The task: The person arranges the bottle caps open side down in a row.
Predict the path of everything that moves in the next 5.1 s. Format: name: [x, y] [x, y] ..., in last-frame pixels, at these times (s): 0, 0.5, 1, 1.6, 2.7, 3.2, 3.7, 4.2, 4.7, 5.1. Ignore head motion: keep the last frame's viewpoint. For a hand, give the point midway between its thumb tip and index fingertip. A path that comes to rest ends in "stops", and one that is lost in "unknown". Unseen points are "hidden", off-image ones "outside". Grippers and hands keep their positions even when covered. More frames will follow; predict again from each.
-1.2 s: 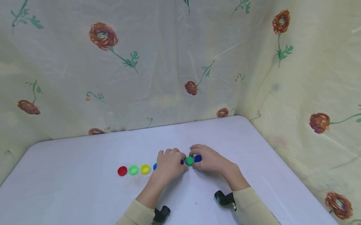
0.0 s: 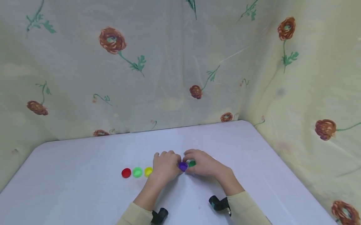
purple bottle cap: [183, 166] [183, 166] [184, 163] [183, 160] stops
left hand: [186, 164] [186, 164] [188, 160] [187, 158] [184, 157] [185, 158] [185, 159] [186, 158] stops

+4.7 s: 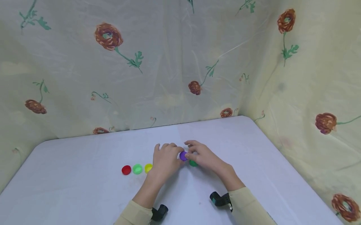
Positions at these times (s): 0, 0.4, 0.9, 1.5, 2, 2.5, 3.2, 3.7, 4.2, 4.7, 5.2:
purple bottle cap: [183, 156] [183, 156] [182, 156] [182, 159] [182, 160] [183, 161] [182, 162] [180, 162] stops
left hand: [188, 153] [187, 153] [187, 154] [186, 157] [186, 158] [186, 159] [183, 161] [178, 161] [173, 161] stops
right hand: [190, 154] [189, 154] [188, 154] [187, 157] [187, 159] [188, 160] [185, 160] [182, 160] [177, 161] stops

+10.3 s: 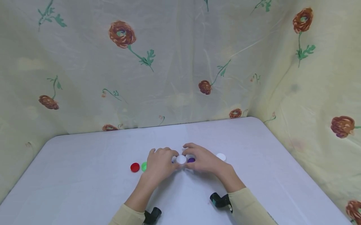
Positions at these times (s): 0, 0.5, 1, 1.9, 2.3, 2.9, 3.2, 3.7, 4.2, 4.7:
left hand: [184, 157] [184, 158] [183, 159] [182, 160] [178, 160] [171, 162] [171, 162] [171, 163] [173, 161] [173, 160]
right hand: [187, 158] [187, 159] [187, 159] [186, 159] [182, 159] [175, 159] stops

